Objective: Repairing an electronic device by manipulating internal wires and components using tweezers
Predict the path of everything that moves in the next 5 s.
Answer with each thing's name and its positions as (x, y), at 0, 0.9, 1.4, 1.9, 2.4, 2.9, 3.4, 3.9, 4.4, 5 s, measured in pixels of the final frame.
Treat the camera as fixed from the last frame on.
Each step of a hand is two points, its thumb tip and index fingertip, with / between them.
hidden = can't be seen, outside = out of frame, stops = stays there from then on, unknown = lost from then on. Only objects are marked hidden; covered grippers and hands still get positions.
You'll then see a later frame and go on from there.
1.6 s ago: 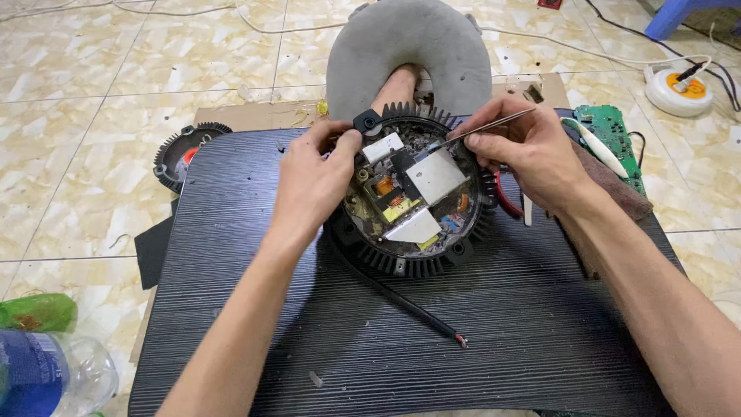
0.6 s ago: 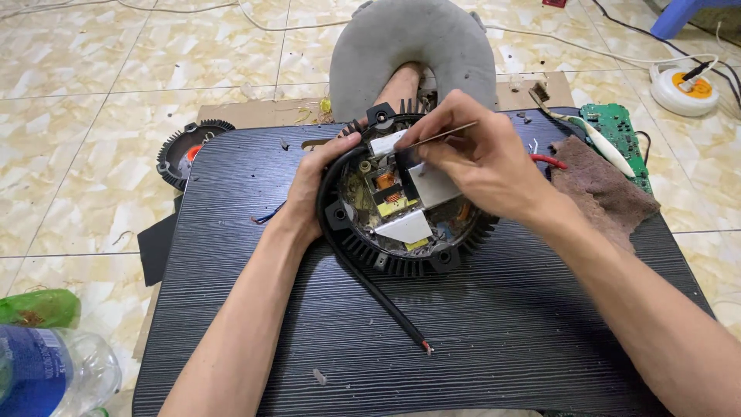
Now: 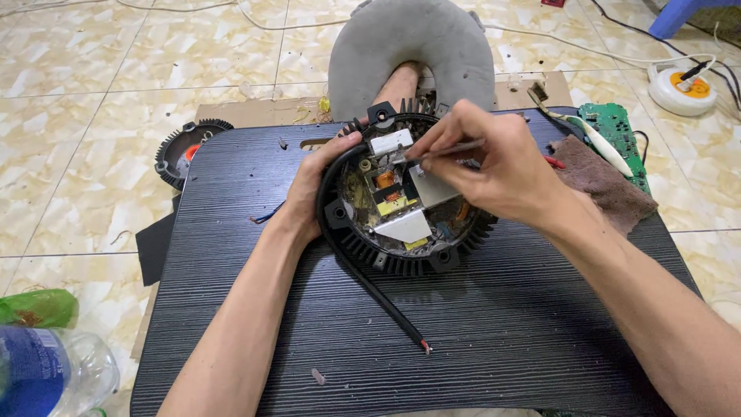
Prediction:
slim metal scalpel-like tool: (442, 152) (419, 175) (408, 224) (445, 148) (440, 172) (429, 187) (432, 186) (429, 159) (425, 191) (442, 152)
right hand: (427, 168)/(440, 156) (416, 177)/(399, 188) (396, 205)/(384, 203) (422, 159)/(415, 155) (421, 168)/(411, 178) (420, 182)/(393, 175) (411, 190)/(407, 184) (413, 170)/(400, 165) (410, 172)/(399, 181) (413, 154)/(406, 154)

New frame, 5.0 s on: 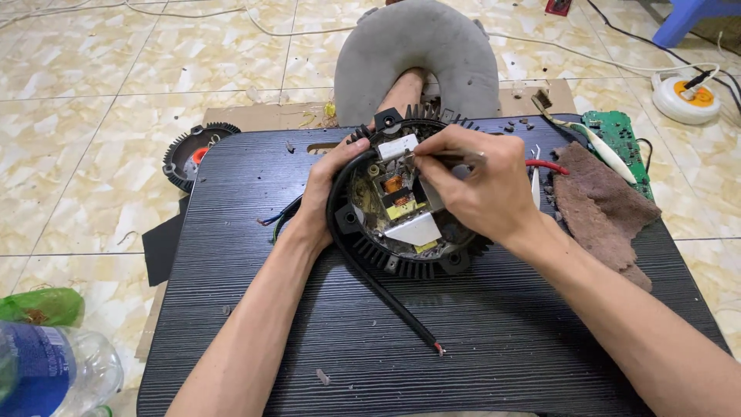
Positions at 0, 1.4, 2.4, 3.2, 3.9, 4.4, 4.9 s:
slim metal scalpel-like tool: (447, 154) (452, 146) (441, 182) (444, 163) (440, 152) (432, 198) (436, 186)
right hand: (418, 156)/(412, 156) (431, 156)/(419, 160) (425, 167)/(415, 181) (407, 175)/(401, 168) (420, 166)/(414, 171) (425, 180)/(407, 183) (422, 169)/(409, 175)

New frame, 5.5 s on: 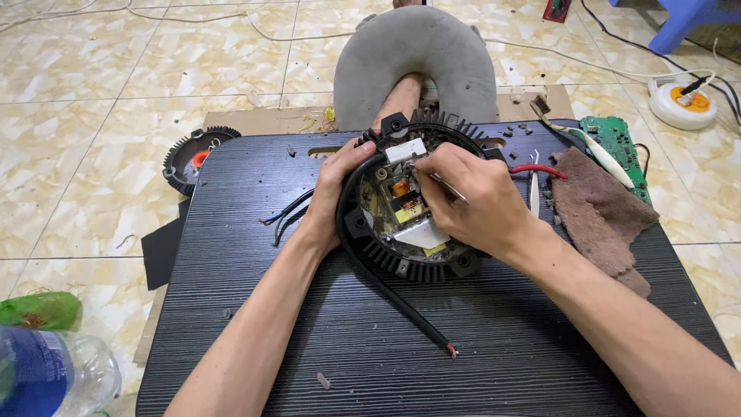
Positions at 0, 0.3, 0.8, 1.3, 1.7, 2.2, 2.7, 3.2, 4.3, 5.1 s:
slim metal scalpel-like tool: (441, 183) (461, 161) (456, 144) (443, 123) (455, 125) (445, 144) (436, 157) (455, 133) stops
right hand: (422, 167)/(417, 173) (437, 150)/(437, 152) (424, 161)/(422, 154) (414, 151)/(416, 143) (417, 148)/(420, 136) (410, 165)/(405, 150) (398, 165)/(390, 155) (420, 147)/(418, 145) (417, 152)/(417, 148) (424, 136)/(432, 130)

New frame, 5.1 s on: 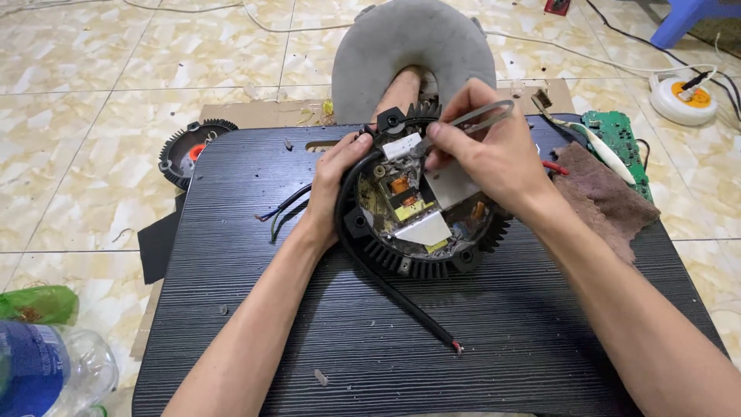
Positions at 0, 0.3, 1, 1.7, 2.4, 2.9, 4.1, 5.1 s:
round black finned driver housing with cables: (423, 191) (424, 191) (424, 194) (423, 194) (422, 192) (423, 190) (421, 191) (403, 123)
slim metal scalpel-like tool: (462, 126) (461, 133) (457, 119) (457, 113) (465, 135) (460, 159) (460, 165) (511, 158)
left hand: (372, 141)/(389, 134) (372, 140)/(389, 134) (370, 144)/(388, 135) (370, 141)/(389, 135) (368, 141)/(384, 132) (374, 132)/(382, 118) (376, 156)/(385, 131) (314, 114)/(354, 115)
right hand: (429, 131)/(437, 125) (433, 143)/(436, 135) (422, 143)/(429, 139) (425, 132)/(435, 132) (420, 144)/(429, 132) (434, 167)/(426, 147) (446, 165)/(435, 157) (449, 125)/(462, 127)

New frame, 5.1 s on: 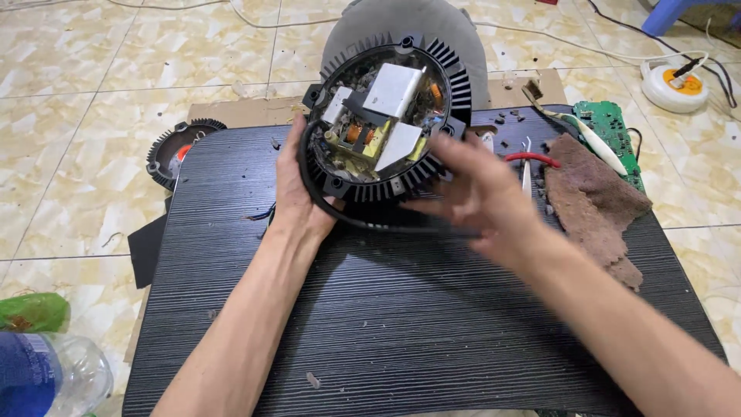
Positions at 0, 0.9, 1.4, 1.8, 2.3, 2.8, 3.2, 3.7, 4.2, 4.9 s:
round black finned driver housing with cables: (386, 118) (385, 121) (388, 77) (379, 120) (381, 113) (387, 127) (391, 120) (380, 114) (380, 149) (380, 147)
left hand: (294, 112)/(336, 112) (292, 97)/(341, 94) (339, 139)/(339, 142) (356, 134)/(315, 116) (325, 116)/(308, 142) (295, 129)/(294, 145) (289, 124)/(294, 141) (249, 135)/(288, 108) (312, 117)/(306, 113) (327, 167)/(323, 135)
right hand: (425, 118)/(445, 120) (391, 171)/(389, 142) (387, 97)/(433, 65) (435, 83)/(422, 115) (444, 79)/(432, 107) (442, 85)/(430, 112) (448, 77)/(438, 105) (371, 160)/(371, 110) (355, 239)/(346, 171) (484, 157)/(489, 146)

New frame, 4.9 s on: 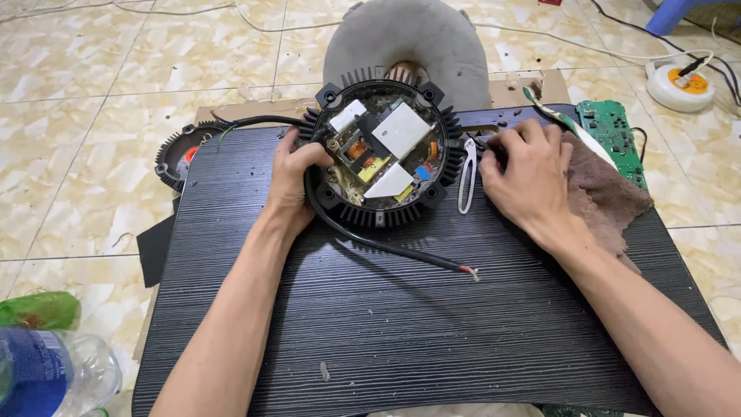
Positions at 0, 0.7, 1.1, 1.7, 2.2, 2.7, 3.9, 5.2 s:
slim metal scalpel-like tool: (468, 174) (479, 151) (487, 160) (472, 149) (464, 145) (461, 141) (424, 190) (396, 217)
left hand: (330, 167)/(326, 136) (324, 170)/(322, 144) (325, 172)/(324, 144) (325, 170)/(322, 140) (327, 165)/(323, 138) (333, 146)/(333, 127) (329, 161)/(325, 148) (330, 165)/(322, 152)
right hand: (486, 157)/(492, 147) (476, 154)/(474, 145) (498, 175)/(474, 137) (473, 147)/(464, 130) (459, 148)/(458, 122) (461, 151)/(468, 122) (417, 201)/(412, 184) (413, 226)/(385, 224)

